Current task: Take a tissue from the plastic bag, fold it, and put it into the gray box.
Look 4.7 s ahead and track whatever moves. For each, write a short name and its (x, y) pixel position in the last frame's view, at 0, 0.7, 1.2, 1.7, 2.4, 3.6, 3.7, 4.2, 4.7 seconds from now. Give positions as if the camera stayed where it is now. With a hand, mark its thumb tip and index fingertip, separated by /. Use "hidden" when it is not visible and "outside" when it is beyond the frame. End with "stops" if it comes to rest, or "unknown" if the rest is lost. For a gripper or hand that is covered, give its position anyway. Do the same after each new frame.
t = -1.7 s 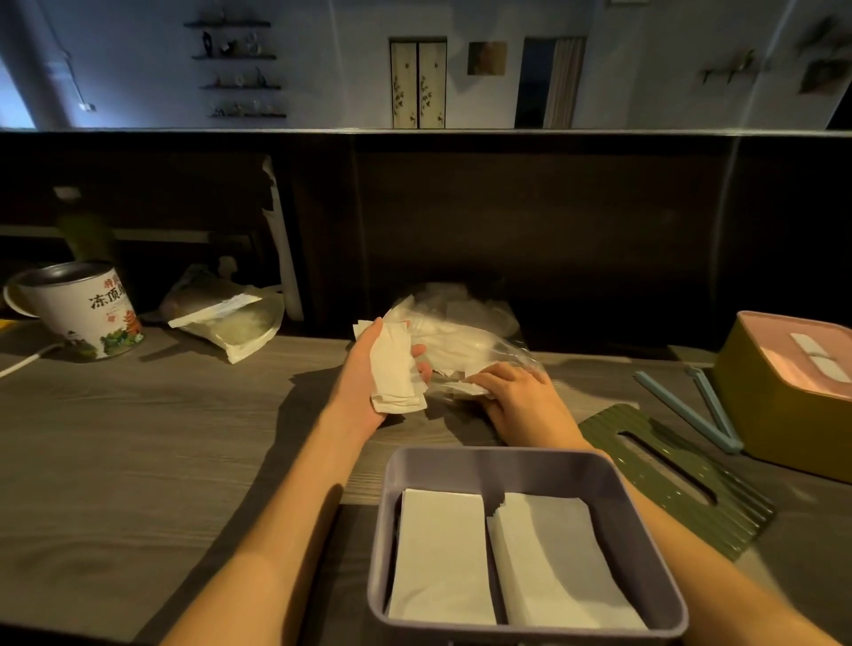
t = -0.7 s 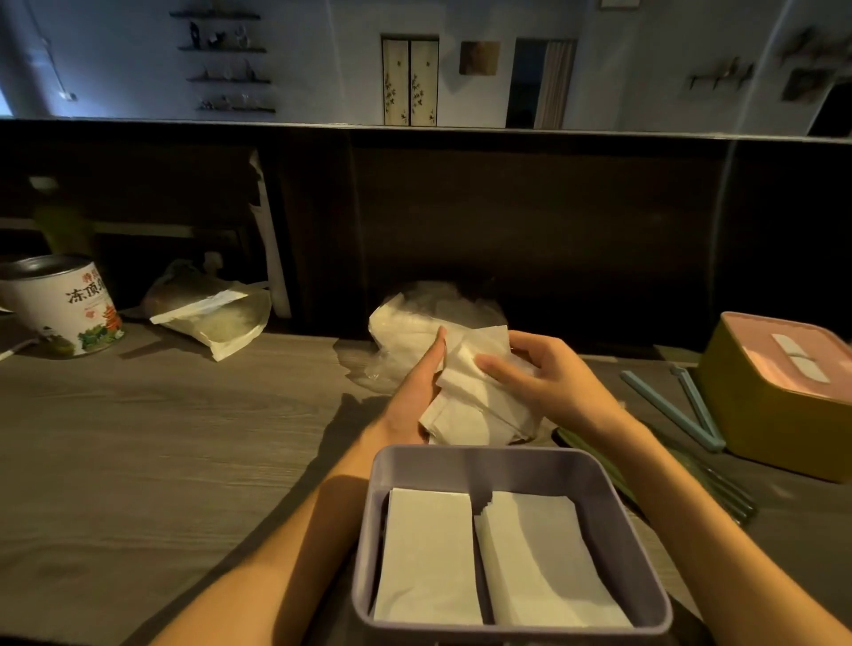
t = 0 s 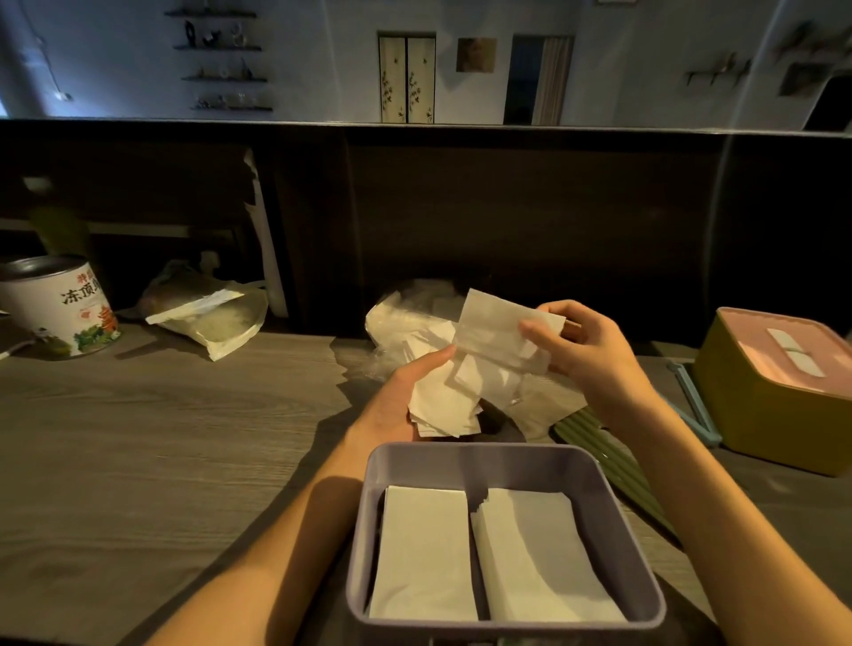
stack of white tissues: (443, 397) (452, 409) (458, 397) (462, 402) (467, 401) (474, 395) (474, 392) (467, 387) (456, 403)
white tissue: (503, 340) (476, 341) (520, 323) (477, 387) (482, 365) hidden hidden hidden hidden
left hand: (457, 354)/(470, 358) (462, 342)/(473, 361) (476, 362)/(489, 375) (442, 336)/(474, 364) (507, 395)/(505, 381) (489, 427)/(497, 404) (491, 423)/(501, 394) (489, 406)/(500, 376) (444, 340)/(473, 360)
right hand: (523, 322)/(526, 319) (493, 326)/(486, 325) (538, 301)/(540, 291) (464, 368)/(480, 348) (499, 331)/(498, 330) (470, 355)/(467, 342) (473, 350)/(467, 339) (504, 330)/(502, 323) (512, 319)/(498, 310)

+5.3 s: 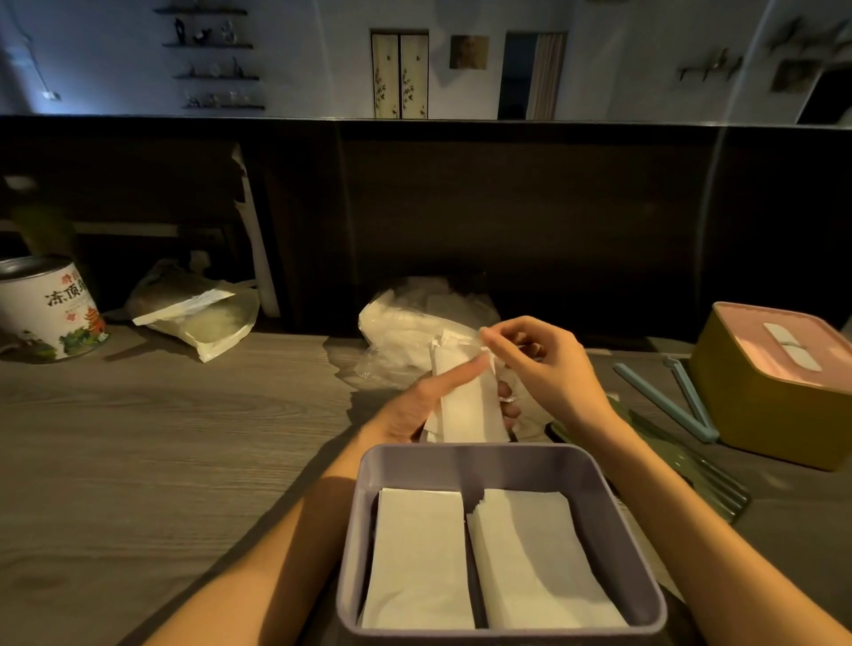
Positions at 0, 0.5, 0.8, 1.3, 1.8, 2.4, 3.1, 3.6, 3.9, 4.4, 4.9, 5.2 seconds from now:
stack of white tissues: (466, 393) (464, 393) (450, 389) (455, 389) (451, 367) (456, 380) (454, 383) (449, 384) (451, 384) (449, 375) (446, 385) (445, 385)
left hand: (490, 358)/(500, 372) (489, 389)/(501, 384) (434, 330)/(472, 354) (437, 323)/(481, 354) (453, 380)/(435, 342) (436, 344)/(433, 352) (429, 347)/(426, 346) (419, 331)/(424, 342) (418, 332)/(425, 349) (445, 387)/(434, 348) (460, 397)/(464, 360) (470, 385)/(468, 365)
right hand: (485, 334)/(486, 336) (517, 315)/(514, 308) (540, 288)/(524, 282) (462, 353)/(464, 325) (471, 381)/(474, 355) (467, 397)/(460, 341) (459, 399)/(466, 346) (448, 396)/(456, 331) (447, 398)/(455, 330) (466, 392)/(466, 329) (467, 364)/(468, 323) (465, 351)/(465, 314)

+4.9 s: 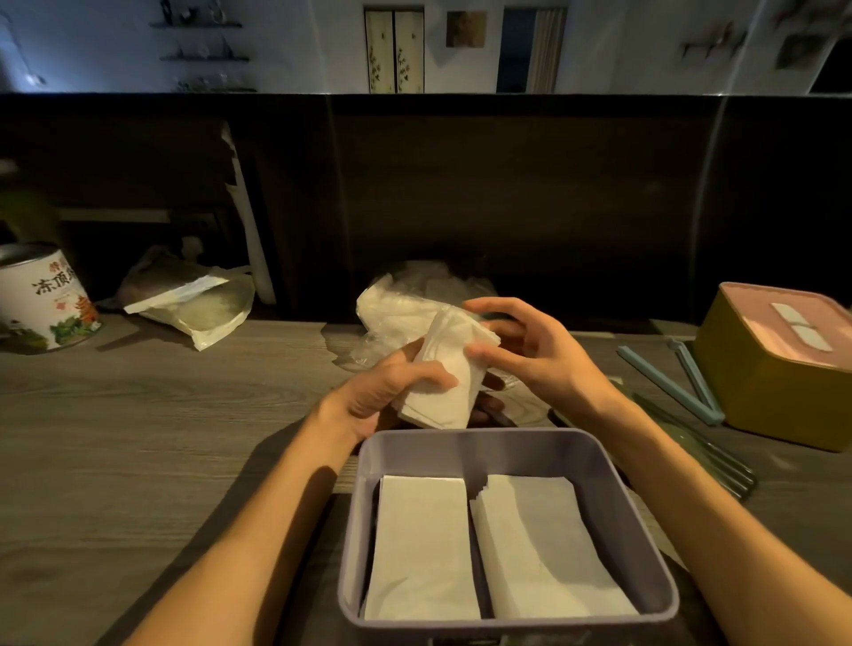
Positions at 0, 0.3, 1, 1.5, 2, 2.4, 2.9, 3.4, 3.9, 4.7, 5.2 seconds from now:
stack of white tissues: (447, 370) (445, 370) (474, 308) (468, 455) (424, 506) (432, 508) (420, 527) stops
stack of white tissues: hidden hidden hidden hidden hidden hidden hidden hidden hidden (461, 334) (476, 352)
left hand: (462, 382)/(465, 344) (472, 369)/(469, 350) (477, 309)/(462, 297) (386, 417)/(353, 381) (376, 525)/(392, 492) (423, 560)/(440, 486) (401, 376)/(409, 381) (395, 332)/(394, 287) (392, 334)/(387, 292) (399, 285)/(424, 309) (475, 357)/(473, 338)
right hand: (468, 348)/(469, 306) (467, 335)/(467, 297) (483, 297)/(463, 322) (467, 470)/(458, 474) (418, 509)/(451, 502) (445, 534)/(469, 525) (484, 378)/(475, 374) (447, 330)/(443, 310) (432, 325)/(437, 301) (481, 329)/(466, 326) (521, 301)/(489, 324)

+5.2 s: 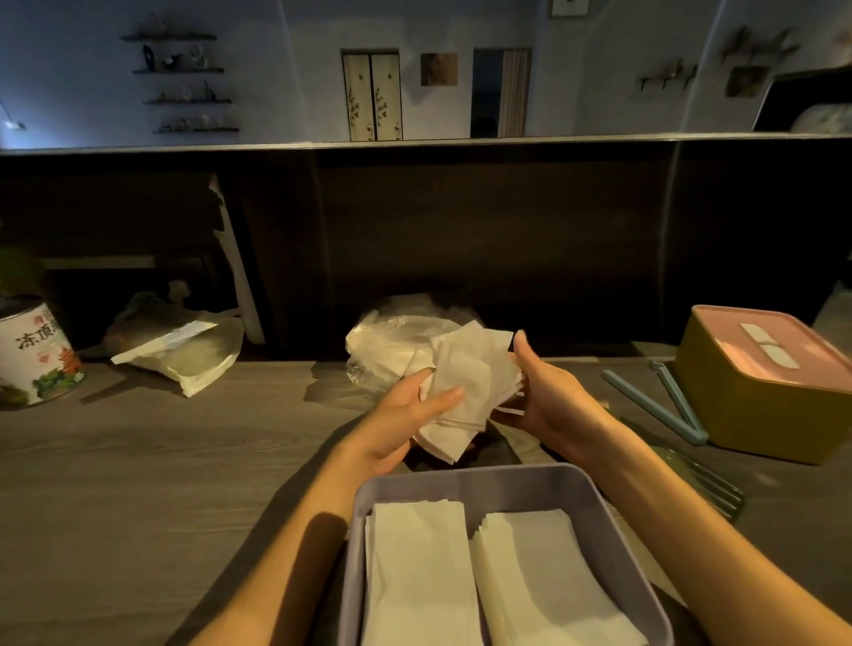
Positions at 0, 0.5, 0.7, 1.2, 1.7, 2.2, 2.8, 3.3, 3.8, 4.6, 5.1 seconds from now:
stack of white tissues: (466, 386) (485, 376) (496, 358) (468, 367) (459, 392) (468, 402) (462, 404) (469, 398) (471, 395) (450, 397) (468, 417)
left hand: (465, 392)/(463, 372) (474, 423)/(467, 390) (466, 393)/(454, 365) (441, 366)/(454, 358) (432, 355)/(457, 363) (456, 368)/(482, 378) (447, 368)/(459, 376) (482, 397)/(473, 364) (485, 407)/(504, 405) (429, 350)/(480, 367) (469, 366)/(496, 377)
right hand: (507, 335)/(477, 357) (510, 340)/(511, 330) (531, 318)/(530, 309) (488, 347)/(492, 333) (484, 366)/(501, 358) (499, 348)/(498, 347) (537, 308)/(530, 302) (475, 364)/(485, 333) (498, 335)/(487, 330) (542, 304)/(522, 314) (467, 367)/(466, 333)

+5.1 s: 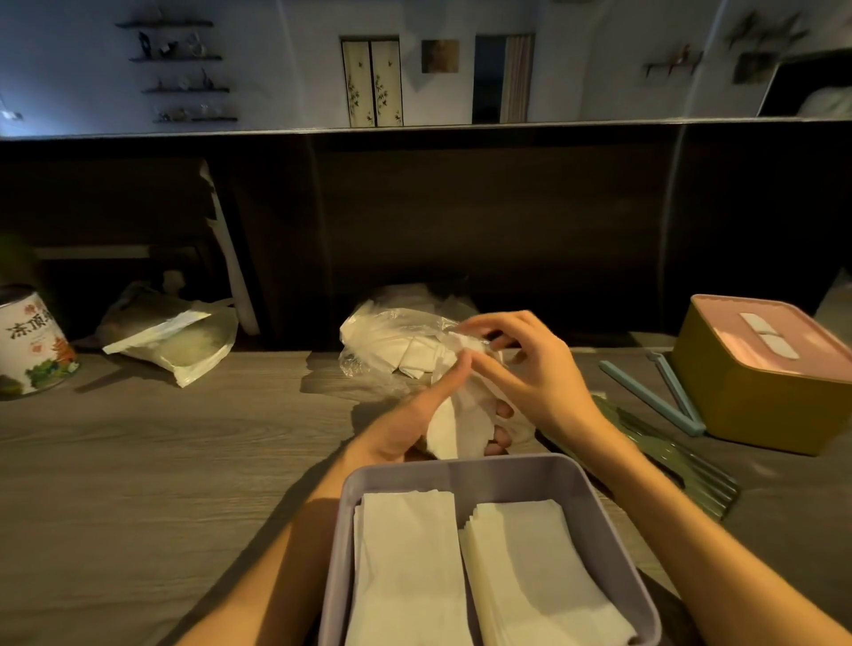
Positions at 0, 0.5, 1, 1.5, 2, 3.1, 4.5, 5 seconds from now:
stack of white tissues: (461, 406) (448, 381) (447, 383) (447, 390) (443, 383) (441, 398) (441, 404) (451, 404)
left hand: (462, 355)/(490, 367) (444, 386)/(428, 362) (420, 351)/(415, 354) (418, 355)/(414, 357) (415, 351)/(416, 357) (459, 393)/(440, 358) (426, 342)/(475, 375) (443, 339)/(487, 371)
right hand: (460, 356)/(460, 322) (465, 389)/(471, 365) (441, 400)/(455, 342) (448, 399)/(461, 366) (438, 396)/(453, 341) (459, 400)/(460, 350) (507, 313)/(491, 313) (467, 346)/(467, 340)

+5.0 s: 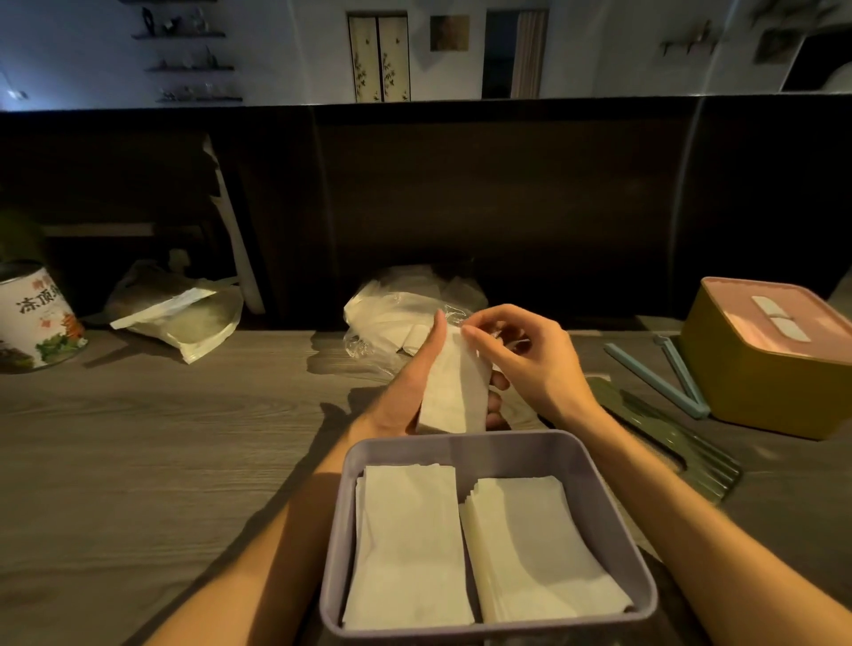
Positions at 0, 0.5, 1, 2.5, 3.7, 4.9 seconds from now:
stack of white tissues: (454, 382) (452, 343) (508, 412) (525, 516) stops
clear plastic bag of tissues: (409, 316) (409, 316) (409, 316) (432, 335) (408, 314) (413, 305)
left hand: (446, 317)/(490, 350) (469, 334)/(457, 326) (507, 416)/(460, 361) (386, 371)/(389, 350) (398, 351)/(391, 324) (422, 342)/(403, 331)
right hand: (471, 324)/(470, 319) (480, 313)/(474, 318) (532, 363)/(530, 367) (508, 381)/(493, 355) (433, 356)/(408, 340) (485, 336)/(480, 335)

